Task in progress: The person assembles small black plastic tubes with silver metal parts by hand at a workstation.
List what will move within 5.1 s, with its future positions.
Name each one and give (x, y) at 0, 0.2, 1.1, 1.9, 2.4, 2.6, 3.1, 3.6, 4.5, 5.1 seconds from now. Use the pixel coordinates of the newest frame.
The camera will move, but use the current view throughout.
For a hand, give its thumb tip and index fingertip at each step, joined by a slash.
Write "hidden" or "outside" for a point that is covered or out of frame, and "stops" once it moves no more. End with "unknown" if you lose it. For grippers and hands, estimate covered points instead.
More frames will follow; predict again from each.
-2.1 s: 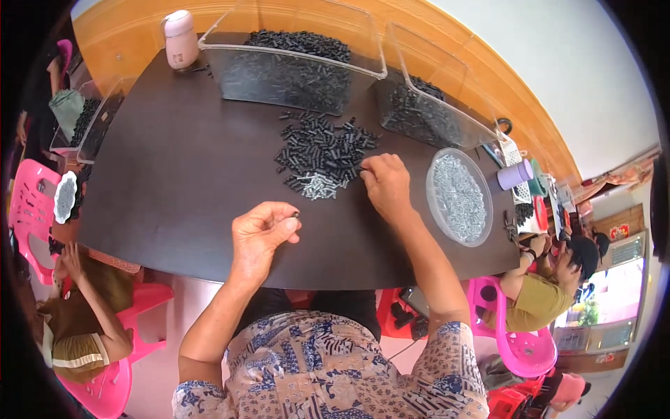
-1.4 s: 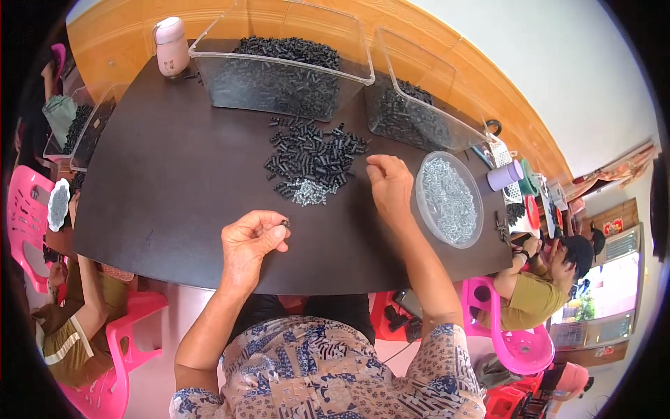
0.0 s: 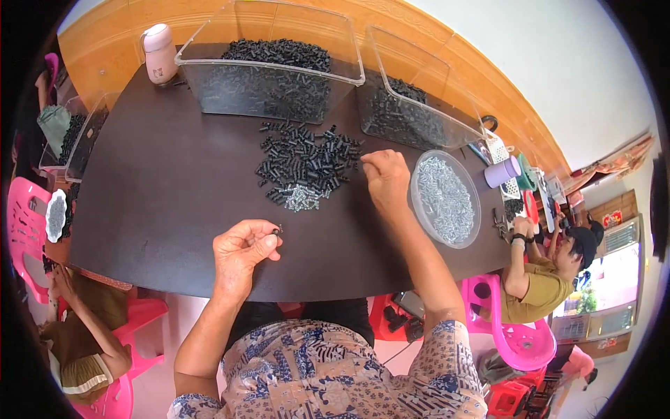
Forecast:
small black plastic tube: hidden (277, 231) (277, 231) (293, 243) (293, 246) (296, 246) (297, 248) (299, 250) (300, 249) (305, 256)
right hand: (366, 164)/(365, 161) (364, 162)/(361, 155) (354, 164)/(356, 163) (308, 239)/(303, 231) (307, 243)/(307, 236) (308, 244)/(309, 236) (309, 246)/(312, 242) (308, 250)/(308, 247) (309, 259)/(305, 239) (306, 262)/(303, 242)

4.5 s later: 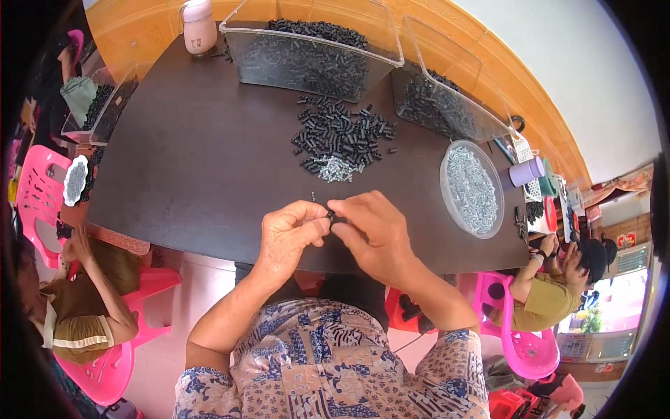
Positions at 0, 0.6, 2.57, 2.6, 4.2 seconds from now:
left hand: (326, 221)/(327, 222) (331, 223)/(334, 221) (306, 209)/(308, 195) stops
right hand: (338, 227)/(337, 206) (335, 231)/(336, 208) (473, 100)/(478, 101) (467, 107)/(471, 108) (409, 151)/(410, 150)

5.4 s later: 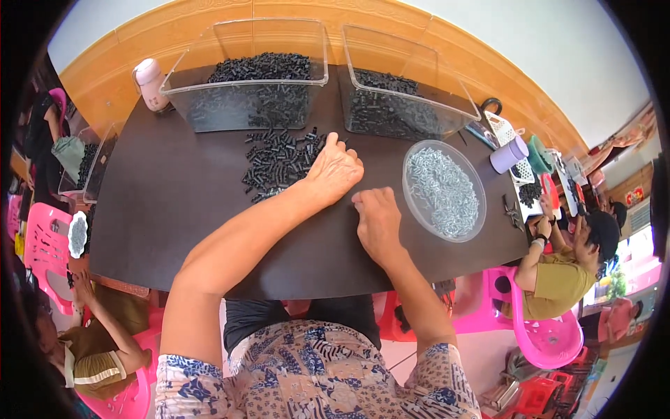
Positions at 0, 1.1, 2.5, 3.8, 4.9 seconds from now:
small black plastic tube: hidden (291, 232) (272, 253) (245, 243) (251, 240)
left hand: (349, 171)/(347, 170) (282, 228)/(288, 225) (275, 257)/(276, 249) (249, 249)/(250, 242) (254, 246)/(256, 238)
right hand: (362, 205)/(358, 200) (303, 240)/(300, 230) (310, 241)/(302, 226) (260, 190)/(260, 187) (262, 229)/(261, 230)

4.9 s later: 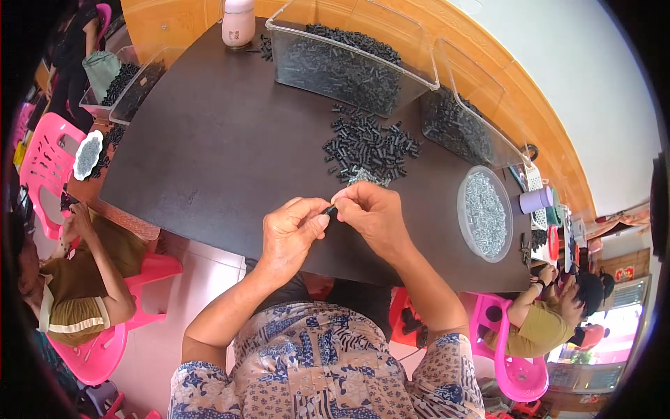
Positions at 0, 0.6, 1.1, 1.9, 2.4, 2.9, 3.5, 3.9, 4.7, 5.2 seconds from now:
small black plastic tube: (328, 211) (326, 209) (322, 217) (327, 218) (328, 221) (328, 229) (329, 232) (332, 231) (335, 228) (333, 235)
left hand: (327, 218)/(329, 210) (326, 217)/(323, 211) (326, 224)/(326, 212) (331, 225)/(329, 215) (329, 227)/(330, 217) (326, 233)/(326, 222) (324, 227)/(330, 229) (329, 227)/(332, 231) (326, 218)/(337, 225) (330, 227)/(341, 236)
right hand: (338, 203)/(335, 203) (333, 214)/(332, 204) (343, 210)/(339, 202) (338, 215)/(338, 207) (343, 215)/(339, 210) (345, 225)/(332, 221) (345, 227)/(335, 220) (339, 227)/(335, 220) (332, 235)/(341, 211) (333, 238)/(339, 225)

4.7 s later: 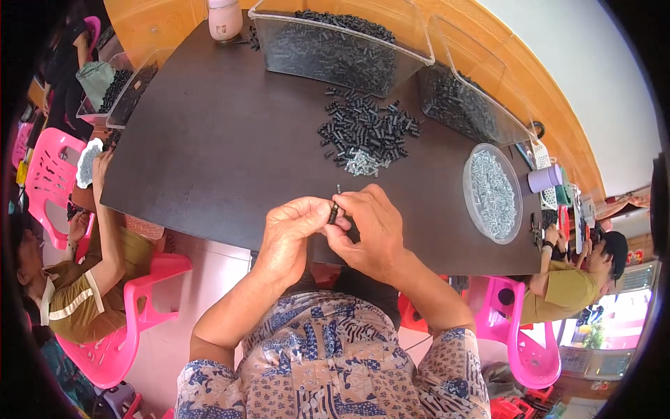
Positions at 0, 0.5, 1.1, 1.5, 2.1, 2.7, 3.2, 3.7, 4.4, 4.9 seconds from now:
small black plastic tube: hidden hidden hidden hidden hidden hidden hidden (378, 146) (351, 207) (333, 216)
small silver metal pin: (338, 189) (338, 189) (338, 189) (338, 189) (338, 189) (339, 181) (372, 202) (401, 190) (361, 208) hidden
left hand: (323, 204)/(336, 211) (327, 213)/(340, 222) (340, 215)/(348, 205) (359, 215)/(373, 215) (319, 258)/(386, 245) (316, 169)/(321, 163) (368, 142)/(373, 141) (374, 153)/(373, 145) (349, 212)/(350, 198) (336, 224)/(337, 212)
right hand: (332, 222)/(338, 196) (333, 224)/(336, 211) (470, 102)/(474, 88) (473, 99)/(473, 94) (406, 280)/(383, 282) (338, 188)/(343, 185) (367, 210)/(376, 207) (395, 196)/(398, 196) (363, 212)/(362, 211) (343, 213)/(346, 218)

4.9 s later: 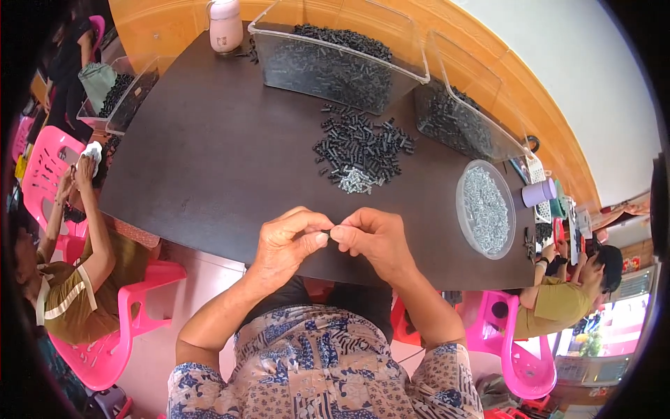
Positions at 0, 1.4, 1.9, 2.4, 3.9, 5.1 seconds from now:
small black plastic tube: (327, 233) (331, 219) (337, 228) (336, 235) hidden (340, 241)
left hand: (329, 240)/(330, 228) (326, 225)/(330, 218) (333, 234)/(336, 221) (335, 241)/(336, 231) (335, 241)/(336, 239) (332, 241)/(340, 241)
right hand: (336, 230)/(339, 234) (340, 211)/(337, 203) (341, 221)/(346, 213) (347, 234)/(346, 226) (339, 253)/(348, 222) (346, 244)/(350, 222)

